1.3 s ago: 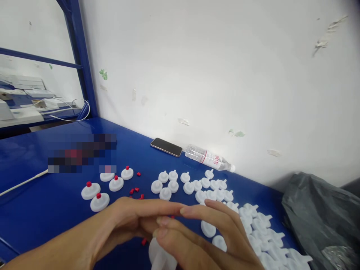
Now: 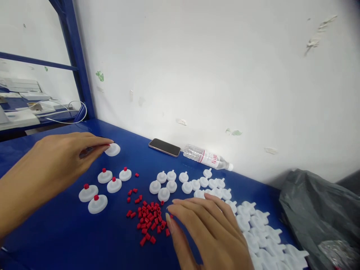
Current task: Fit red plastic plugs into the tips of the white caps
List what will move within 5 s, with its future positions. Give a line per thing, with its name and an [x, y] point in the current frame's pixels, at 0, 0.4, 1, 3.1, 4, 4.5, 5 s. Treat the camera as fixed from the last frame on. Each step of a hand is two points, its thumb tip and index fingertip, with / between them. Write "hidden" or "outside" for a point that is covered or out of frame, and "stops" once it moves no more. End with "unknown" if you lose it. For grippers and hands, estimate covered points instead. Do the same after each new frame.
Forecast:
white plastic cap: [155, 187] [155, 187] [155, 187] [148, 196] [147, 197] [154, 191] [166, 210]
right hand: [178, 210]/[168, 212] [179, 212]/[167, 218] [173, 224]/[168, 204] [162, 235]/[162, 218] [167, 232]/[160, 221] [171, 221]/[165, 210] [173, 216]/[171, 200]

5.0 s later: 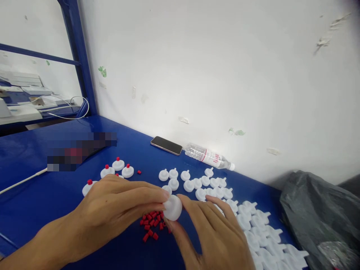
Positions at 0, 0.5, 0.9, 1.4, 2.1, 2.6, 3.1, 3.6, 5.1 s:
white plastic cap: [172, 208] [177, 201] [164, 218] [162, 226] [166, 220] [138, 182] [96, 216] hidden hidden
small red plastic plug: hidden [159, 210] [157, 232] [156, 239] [157, 234] [135, 178] [93, 206] hidden hidden
white plastic cap: [167, 190] [167, 190] [167, 190] [167, 190] [167, 190] [167, 190] [167, 190] [167, 190] [183, 202]
left hand: [156, 208]/[166, 203] [163, 210]/[166, 206] [164, 220]/[179, 206] [153, 224]/[174, 216] [160, 220]/[179, 204] [128, 178]/[141, 179] [94, 197]/[88, 215] [122, 195]/[134, 193] [156, 190]/[158, 200]
right hand: [177, 214]/[175, 198] [172, 222]/[178, 191] [158, 237]/[161, 208] [153, 235]/[160, 218] [157, 238]/[166, 208] [174, 219]/[172, 195] [176, 217]/[169, 208] [169, 216]/[162, 193] [189, 200]/[183, 204]

